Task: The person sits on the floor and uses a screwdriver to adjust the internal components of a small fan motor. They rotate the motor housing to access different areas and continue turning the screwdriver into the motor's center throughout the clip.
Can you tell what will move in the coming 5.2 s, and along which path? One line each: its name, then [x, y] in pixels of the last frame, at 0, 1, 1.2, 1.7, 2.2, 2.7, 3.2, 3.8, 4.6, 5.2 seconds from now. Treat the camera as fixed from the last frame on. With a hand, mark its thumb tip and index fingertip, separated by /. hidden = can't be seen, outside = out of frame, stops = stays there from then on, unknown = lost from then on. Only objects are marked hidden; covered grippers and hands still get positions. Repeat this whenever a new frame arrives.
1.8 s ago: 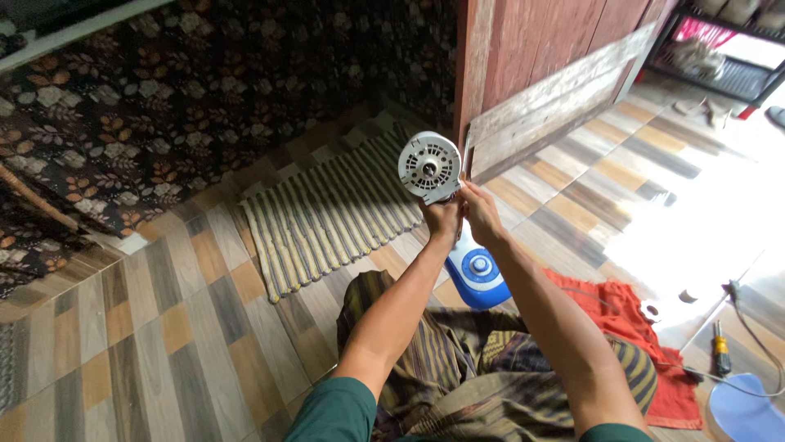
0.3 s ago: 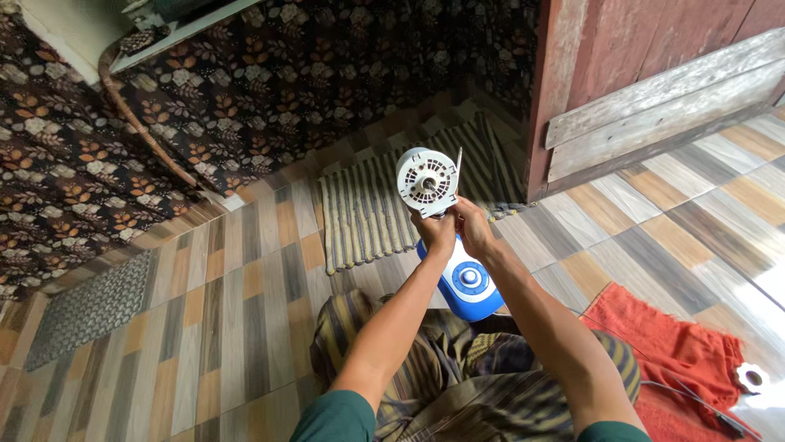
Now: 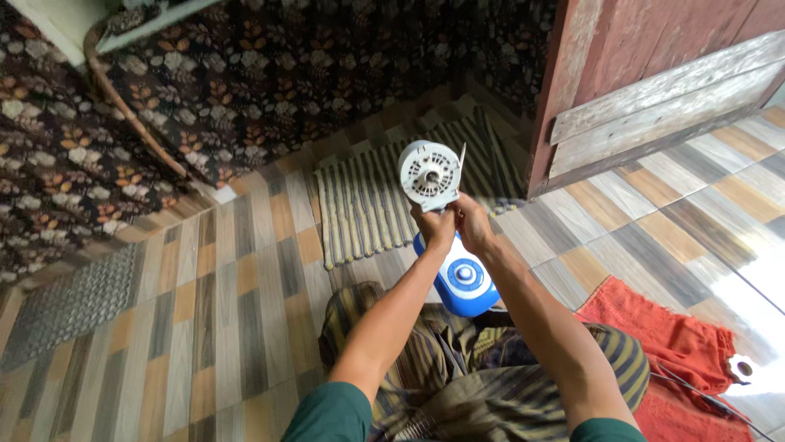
small blue and white fan without blades: [449, 230] [434, 225] [436, 221] [441, 216] [437, 217] [435, 234] [430, 244] [426, 265] [427, 263] [411, 272]
long screwdriver with amber handle: [460, 188] [448, 184] [455, 180] [459, 175] [453, 176] [455, 186] [461, 203] [459, 219] [466, 224] [446, 227]
left hand: [454, 200]/[430, 186] [443, 194]/[428, 182] [446, 193]/[416, 173] [449, 190]/[410, 160] [445, 191]/[393, 168] [441, 201]/[392, 181] [442, 212]/[386, 190] [432, 232]/[376, 214] [430, 225]/[376, 211] [411, 235]/[359, 225]
right hand: [454, 197]/[443, 193] [442, 193]/[432, 188] [447, 190]/[436, 186] [453, 186]/[441, 181] [445, 187]/[431, 182] [448, 191]/[441, 194] [458, 197]/[454, 196] [458, 223]/[461, 224] [464, 239]/[472, 240] [443, 238]/[446, 243]

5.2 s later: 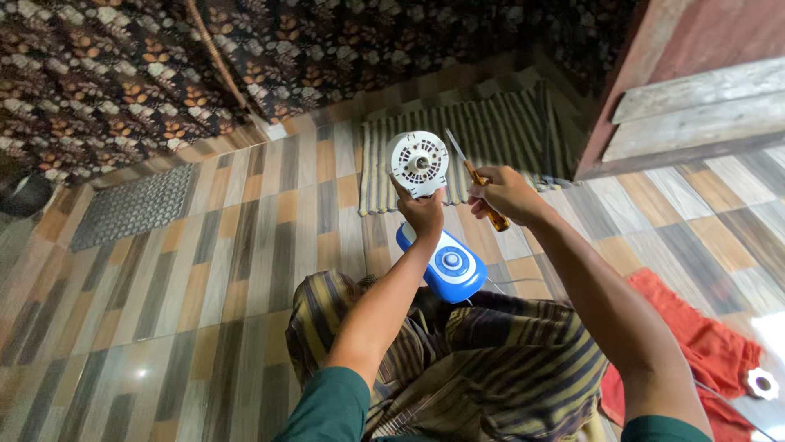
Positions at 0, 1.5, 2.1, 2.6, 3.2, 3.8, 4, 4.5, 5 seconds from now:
small blue and white fan without blades: [435, 221] [409, 215] [412, 218] [412, 219] [412, 221] [416, 225] stops
long screwdriver with amber handle: [476, 179] [432, 174] [425, 185] [429, 185] [431, 185] [428, 185] [425, 184] [424, 184] [430, 196]
left hand: [441, 185]/[392, 167] [419, 197]/[392, 189] [417, 203]/[390, 194] [410, 212]/[383, 198] [378, 185]/[385, 203] [368, 172]/[377, 179] [364, 176]/[377, 176] [369, 181]/[374, 180] [379, 174]/[383, 176]
right hand: [472, 189]/[473, 195] [418, 184]/[422, 172] [411, 191]/[423, 172] [415, 192]/[422, 177] [418, 192]/[424, 181] [415, 197]/[420, 185] [414, 199]/[418, 183] [414, 199]/[418, 186] [419, 206]/[418, 189]

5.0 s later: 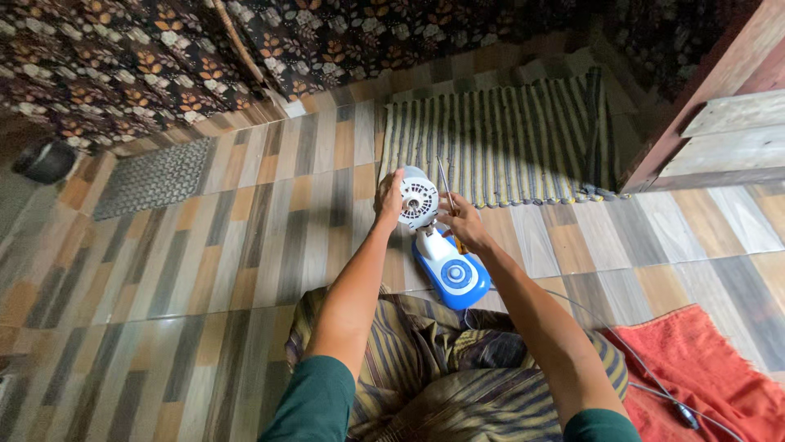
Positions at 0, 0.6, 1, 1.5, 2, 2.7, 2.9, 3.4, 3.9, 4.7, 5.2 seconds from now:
long screwdriver with amber handle: [451, 205] [449, 204] [441, 201] [443, 195] [443, 187] [461, 201] [466, 199] [471, 200] [451, 190] [438, 191] [449, 190]
left hand: [397, 173]/[401, 174] [409, 174]/[407, 172] [414, 169]/[414, 166] [423, 167]/[421, 170] [424, 164]/[418, 166] [410, 169]/[409, 166] [411, 174]/[411, 171] [410, 172]/[408, 169] [414, 167]/[414, 168] stops
right hand: [438, 216]/[439, 195] [440, 214]/[439, 205] [443, 208]/[445, 202] [448, 218]/[455, 196] [451, 200]/[457, 190] [471, 209]/[472, 195] [482, 208]/[476, 199] [489, 210]/[483, 195] [465, 198]/[459, 190] [457, 203]/[447, 196] [460, 196]/[474, 186]

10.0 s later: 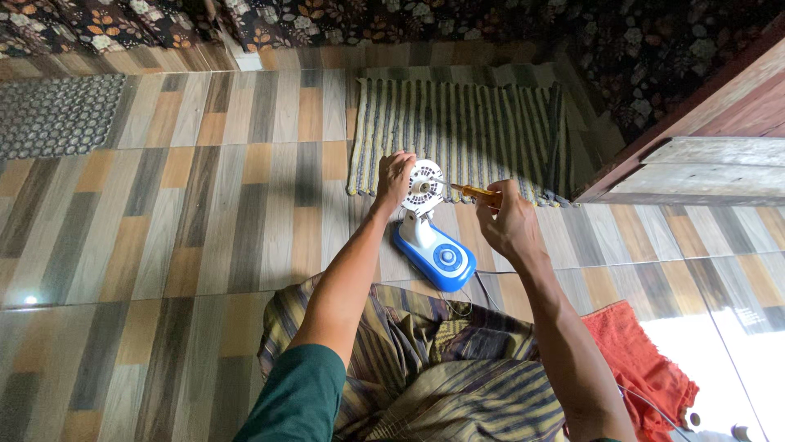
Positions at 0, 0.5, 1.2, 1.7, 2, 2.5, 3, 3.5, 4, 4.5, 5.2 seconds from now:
long screwdriver with amber handle: [467, 190] [466, 193] [470, 195] [473, 194] [466, 203] [455, 210] [456, 209] [453, 211] stops
right hand: [482, 200]/[494, 191] [480, 202]/[489, 193] [480, 198]/[494, 201] [490, 204]/[501, 201] [480, 213]/[489, 207] [469, 221]/[476, 215] [468, 221]/[477, 213] [462, 229]/[467, 216] [464, 233]/[469, 222] [459, 244]/[463, 233] [463, 239]/[466, 229]

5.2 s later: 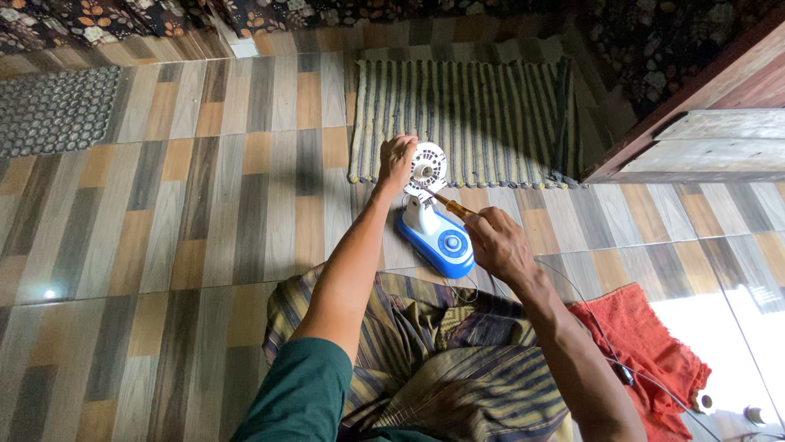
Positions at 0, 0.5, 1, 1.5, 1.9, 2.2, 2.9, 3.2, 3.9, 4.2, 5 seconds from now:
long screwdriver with amber handle: [455, 207] [457, 197] [453, 201] [450, 206] [451, 206] [445, 212] [449, 210] [462, 209] [494, 198] [504, 199] [485, 225]
left hand: [413, 138]/[418, 140] [413, 144]/[416, 143] [413, 145]/[414, 144] [411, 144]/[415, 143] [413, 144]/[415, 144] [412, 142]/[417, 141] [412, 147]/[414, 144] [413, 150]/[414, 145] [427, 151]/[423, 153] [461, 148]/[457, 145] [481, 195]/[468, 206]
right hand: [466, 229]/[469, 218] [476, 210]/[468, 201] [474, 216]/[460, 209] [470, 230]/[459, 223] [473, 230]/[459, 224] [471, 235]/[452, 232] [461, 232]/[463, 221] [472, 227]/[478, 215] [514, 213]/[524, 211] [514, 216]/[520, 219] [491, 234]/[495, 239]

